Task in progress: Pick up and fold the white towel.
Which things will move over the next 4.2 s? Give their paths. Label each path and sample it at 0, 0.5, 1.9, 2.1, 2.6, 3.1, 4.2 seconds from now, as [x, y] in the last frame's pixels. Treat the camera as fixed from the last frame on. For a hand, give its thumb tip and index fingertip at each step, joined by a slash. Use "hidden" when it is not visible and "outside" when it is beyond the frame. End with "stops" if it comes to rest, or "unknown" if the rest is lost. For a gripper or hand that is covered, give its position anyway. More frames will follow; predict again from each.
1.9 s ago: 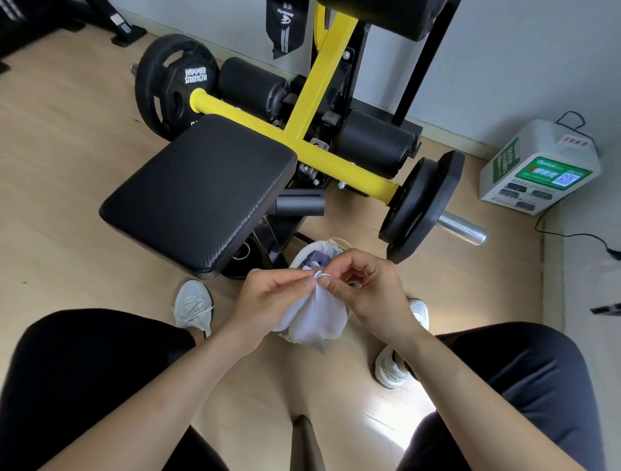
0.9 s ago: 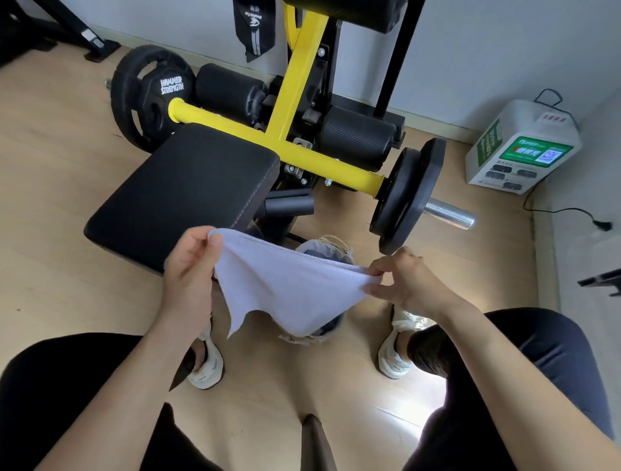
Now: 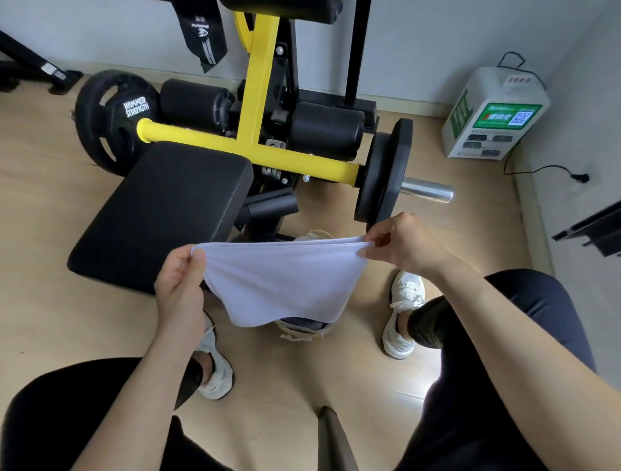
white towel: [279, 279] [287, 260] [288, 285] [281, 287] [276, 277] [280, 300] [295, 286]
left hand: [200, 251]/[207, 248] [203, 253]/[212, 249] [280, 275]/[282, 275] [285, 282]/[278, 274] [269, 282]/[269, 281] [254, 279]/[254, 279] [260, 285]/[265, 262]
right hand: [361, 252]/[364, 246] [372, 229]/[370, 217] [295, 271]/[294, 273] [300, 286]/[279, 274] [305, 270]/[296, 247] [313, 277]/[318, 270] [304, 270]/[302, 263]

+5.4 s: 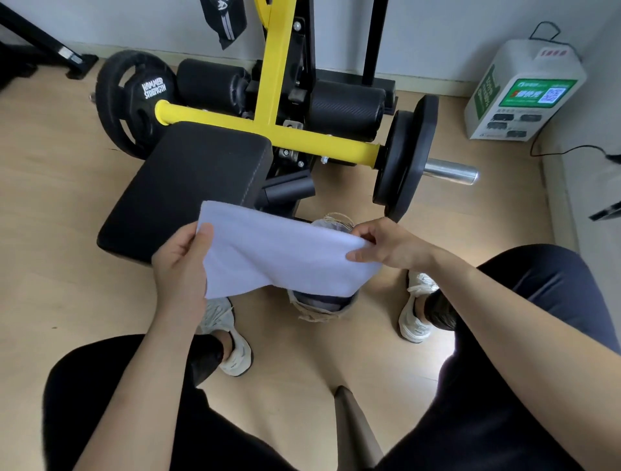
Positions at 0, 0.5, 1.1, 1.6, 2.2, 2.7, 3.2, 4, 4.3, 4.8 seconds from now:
white towel: [283, 253] [308, 248] [311, 260] [293, 258] [304, 272] [295, 283] [309, 279] [323, 266] [318, 269] [325, 259]
left hand: [206, 226]/[219, 226] [244, 241]/[251, 242] [301, 263]/[301, 255] [288, 250]/[278, 243] [280, 248]/[283, 241] [266, 245]/[271, 255] [295, 263]/[286, 237] [315, 279]/[320, 251] [274, 245]/[282, 227] [323, 289]/[313, 252]
right hand: [349, 257]/[351, 254] [355, 222]/[362, 228] [319, 249]/[310, 238] [318, 267]/[296, 245] [331, 255]/[326, 242] [329, 260]/[304, 246] [331, 258]/[313, 238] [326, 242]/[335, 235] [332, 250]/[332, 234] [344, 239]/[340, 206]

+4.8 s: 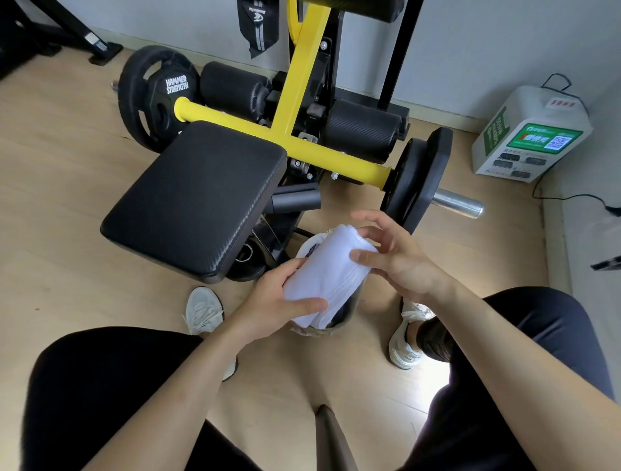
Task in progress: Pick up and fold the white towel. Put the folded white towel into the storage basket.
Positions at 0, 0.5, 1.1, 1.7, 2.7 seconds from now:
white towel: [330, 275] [321, 275] [326, 282] [332, 242] [317, 262]
left hand: [325, 305]/[319, 267] [299, 286]/[298, 255] [311, 290]/[312, 267] [287, 294]/[288, 276] [283, 292]/[288, 272]
right hand: [351, 258]/[350, 224] [350, 293]/[342, 240] [347, 301]/[340, 270] [355, 257]/[350, 242] [317, 289]/[311, 264]

